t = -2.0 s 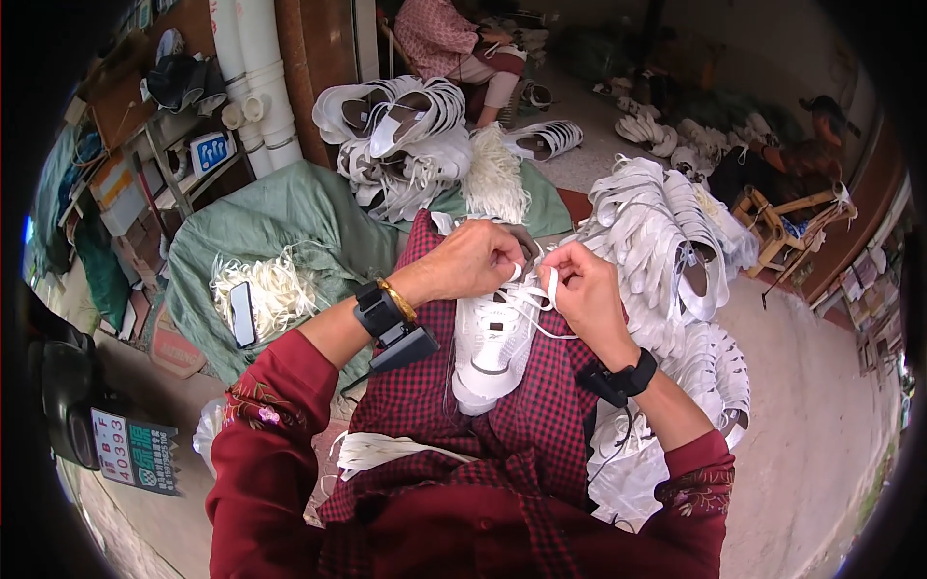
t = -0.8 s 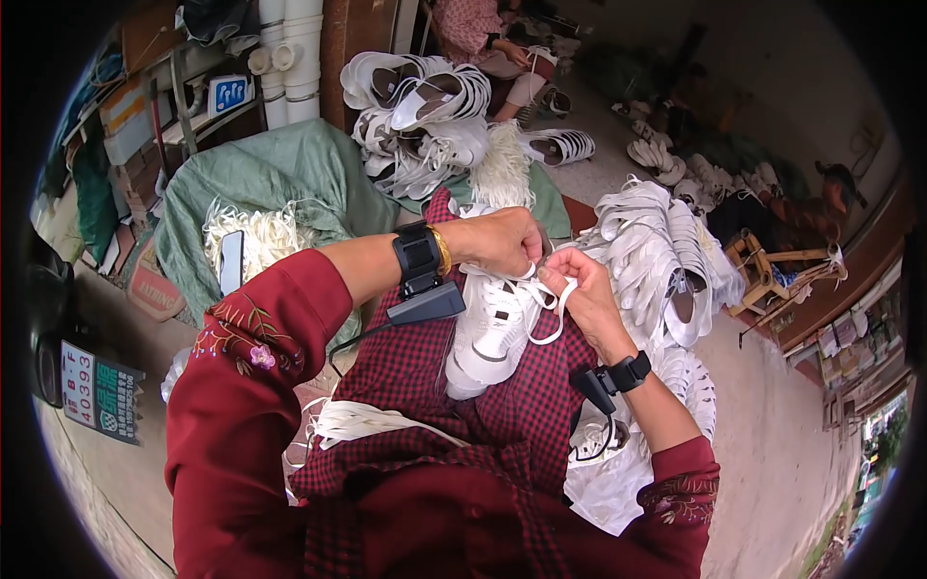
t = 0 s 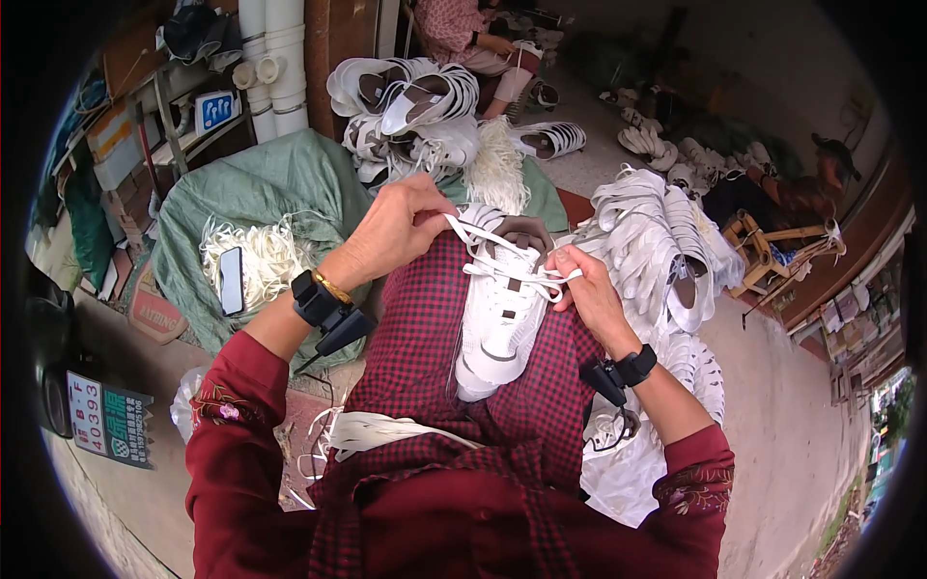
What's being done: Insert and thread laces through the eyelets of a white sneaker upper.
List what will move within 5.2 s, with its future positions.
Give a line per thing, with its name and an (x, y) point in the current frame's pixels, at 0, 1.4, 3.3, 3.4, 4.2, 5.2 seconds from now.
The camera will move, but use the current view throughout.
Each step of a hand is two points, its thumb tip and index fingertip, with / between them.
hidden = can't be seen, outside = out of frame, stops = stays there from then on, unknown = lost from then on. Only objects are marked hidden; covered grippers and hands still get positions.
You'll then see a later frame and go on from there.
white laced sneaker upper: (501, 307) (496, 324) (493, 318) (493, 318) (585, 257) (616, 357)
white laced sneaker upper: hidden hidden (582, 255) (572, 262) (633, 237) (662, 335)
white sneaker upper with brown collar: hidden hidden hidden hidden (499, 320) (501, 262)
white flat shoelace: (507, 263) (487, 274) (498, 304) (496, 305) hidden hidden
left hand: (442, 222)/(448, 215) (475, 256)/(481, 246) (443, 267)/(448, 251) (443, 268)/(448, 252) (462, 252)/(468, 242) (477, 196)/(491, 199)
right hand: (554, 253)/(544, 272) (520, 254)/(506, 238) (599, 196)/(587, 202) (591, 204)/(583, 208) (645, 217)/(632, 204) (680, 299)/(673, 276)

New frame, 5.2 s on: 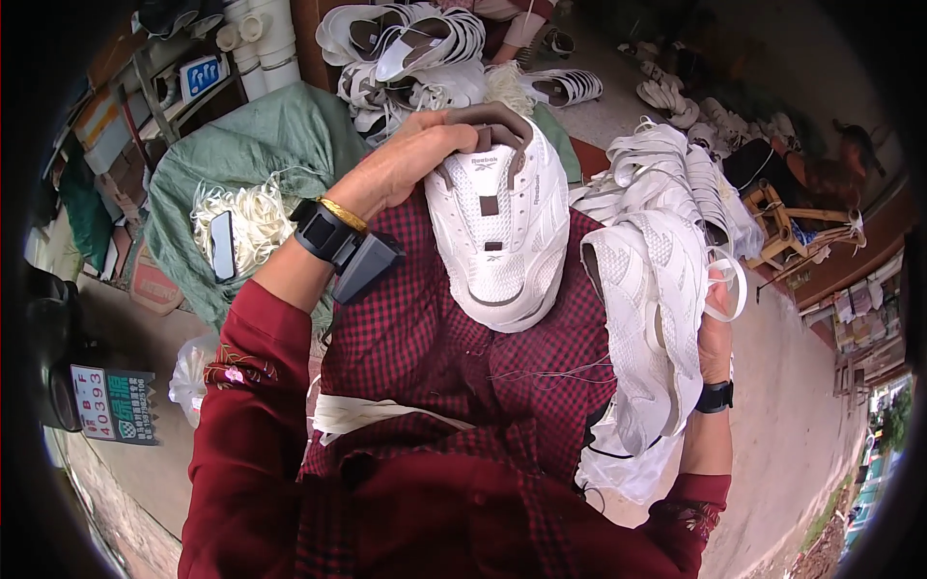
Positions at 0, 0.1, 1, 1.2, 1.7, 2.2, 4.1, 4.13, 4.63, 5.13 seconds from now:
white laced sneaker upper: (626, 330) (640, 319) (493, 281) hidden hidden hidden hidden hidden hidden hidden
white sneaker upper with brown collar: (497, 224) (465, 163) (360, 259) (429, 234) (498, 264) stops
left hand: (472, 145)/(489, 148) (384, 94)/(411, 98) (256, 215)/(284, 201) (372, 148)/(411, 143) (500, 185)/(517, 176) (504, 178)/(496, 152) (515, 214)/(526, 183) (513, 208)/(526, 174) (444, 229)/(446, 189) (403, 397)/(401, 391)
right hand: (701, 275)/(694, 246) (709, 265)/(701, 238) (496, 261)/(494, 237) (512, 260)/(502, 245) (562, 221)/(564, 191) (525, 241)/(546, 200) (539, 256)/(547, 213) (536, 258)/(544, 214) (545, 349)/(540, 319) (475, 421)/(473, 424)

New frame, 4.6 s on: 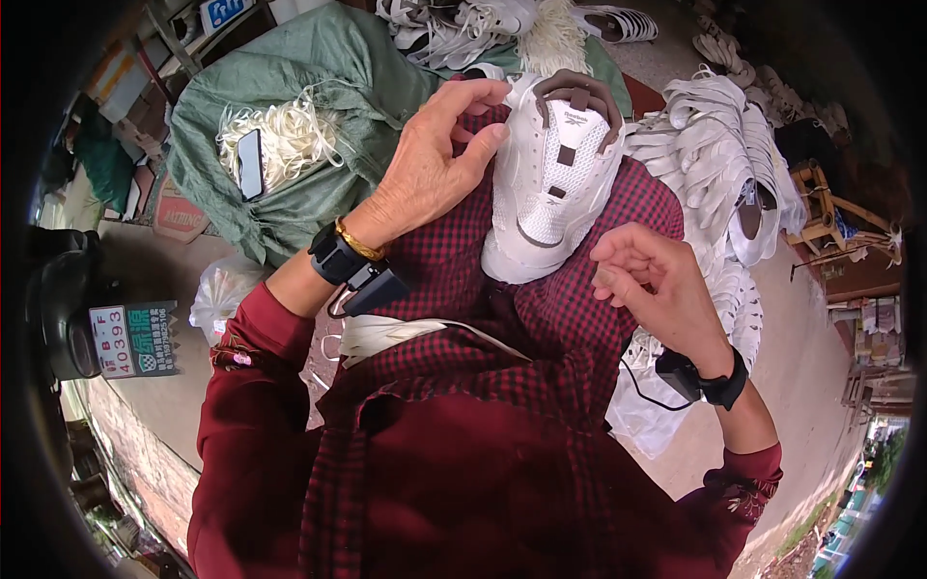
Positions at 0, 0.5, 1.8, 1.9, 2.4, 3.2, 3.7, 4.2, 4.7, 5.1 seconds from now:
white flat shoelace: hidden (474, 333) (506, 290) (542, 280) (546, 306) (583, 270) (574, 270) stops
left hand: (503, 136)/(508, 96) (441, 312)/(440, 306) (432, 161)/(452, 185) (522, 228)/(523, 234) (535, 273)/(527, 274) (542, 204)/(562, 183) (533, 209)/(557, 191) (531, 208)/(555, 195) (533, 210)/(556, 194) (536, 203)/(534, 179)
right hand: (598, 275)/(596, 243) (514, 345)/(510, 348) (769, 257)/(770, 247) (758, 215)/(752, 197) (554, 267)/(545, 255) (585, 219)/(587, 213) (580, 212)/(584, 203) (584, 208)/(591, 201) (578, 204)/(583, 195) (575, 200)/(583, 191)

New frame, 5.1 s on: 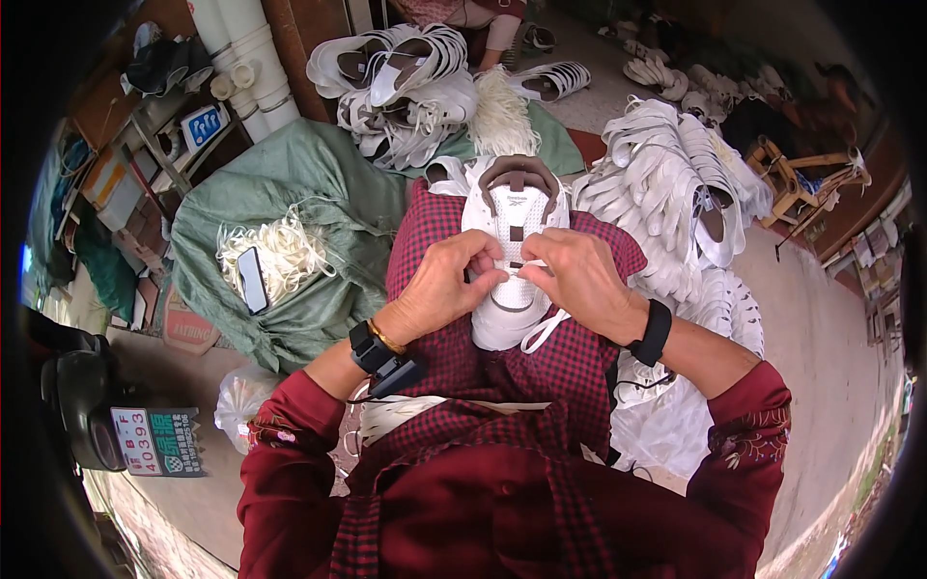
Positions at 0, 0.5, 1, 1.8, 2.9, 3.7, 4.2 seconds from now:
white flat shoelace: (543, 330) (538, 335) (538, 333) (511, 265) stops
left hand: (500, 278)/(493, 259) (499, 277)/(494, 260) (487, 271)/(485, 263) (395, 254)/(385, 226) (145, 344)/(144, 334) (463, 237)/(470, 227) (479, 263)/(485, 259)
right hand: (531, 267)/(536, 257) (519, 272)/(521, 256) (529, 272)/(526, 257) (587, 278)/(587, 266) (761, 376)/(759, 380) (566, 258)/(568, 254) (555, 272)/(559, 264)

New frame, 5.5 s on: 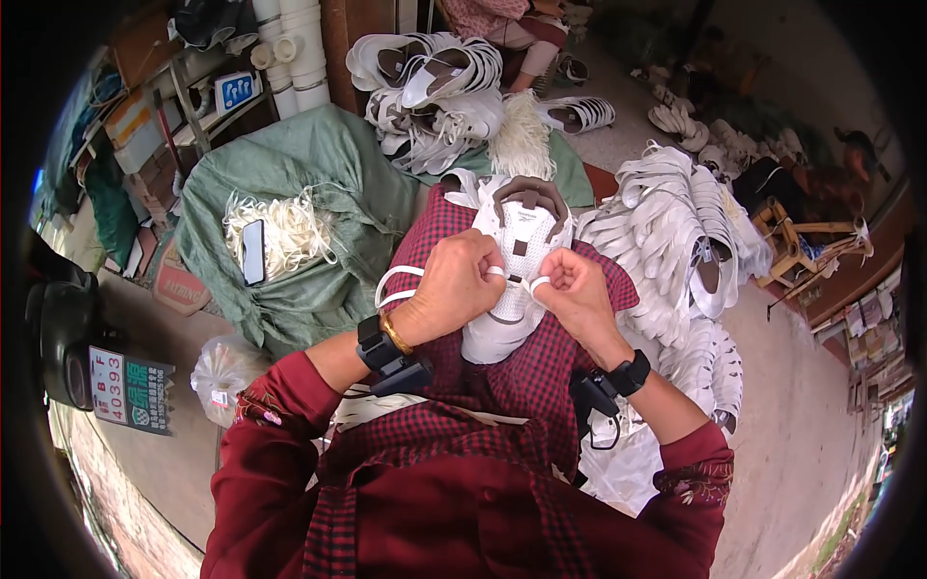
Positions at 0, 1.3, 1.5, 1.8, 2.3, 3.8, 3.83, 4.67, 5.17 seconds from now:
white sneaker upper with brown collar: (514, 272) (512, 306) (514, 308) (509, 300) (500, 299) (517, 274) (519, 276) (510, 287) (506, 284)
white flat shoelace: (513, 281) (488, 288) (497, 288) (511, 264) (528, 288) (552, 313) (549, 311) (540, 312) (527, 299)
left hand: (493, 275)/(492, 266) (502, 284)/(519, 273) (495, 287)/(519, 270) (499, 270)/(513, 255) (468, 281)/(485, 272) (533, 291)/(535, 291) (521, 259)/(525, 265) (517, 252)/(525, 258) unknown
right hand: (533, 287)/(538, 282) (566, 293)/(548, 274) (564, 290)/(544, 271) (557, 272)/(546, 254) (556, 289)/(535, 283) (529, 247)/(532, 249) (531, 243)/(534, 245) (532, 248)/(525, 240) (537, 262)/(530, 250)

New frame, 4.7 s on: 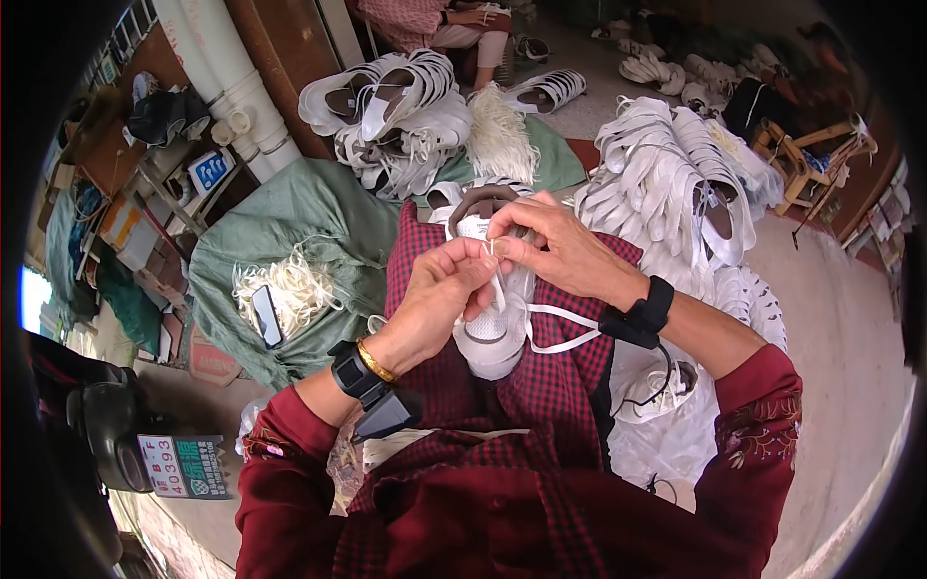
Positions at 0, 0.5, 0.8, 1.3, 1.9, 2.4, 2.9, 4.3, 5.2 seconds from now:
white sneaker upper with brown collar: (492, 292) (492, 289) (469, 289) (493, 284) (494, 285) (503, 282) (497, 266) (494, 284) (496, 273)
white flat shoelace: (530, 310) (515, 299) (507, 293) (494, 284) (491, 291) (501, 257) (496, 255) (504, 289) (480, 196)
right hand: (506, 246)/(499, 239) (517, 258)/(508, 247) (465, 207)/(452, 207) (493, 182)/(499, 201) (486, 187)/(493, 210) (477, 188)/(485, 211) (473, 191)/(476, 215) (483, 191)/(489, 213) (408, 74)/(428, 73)

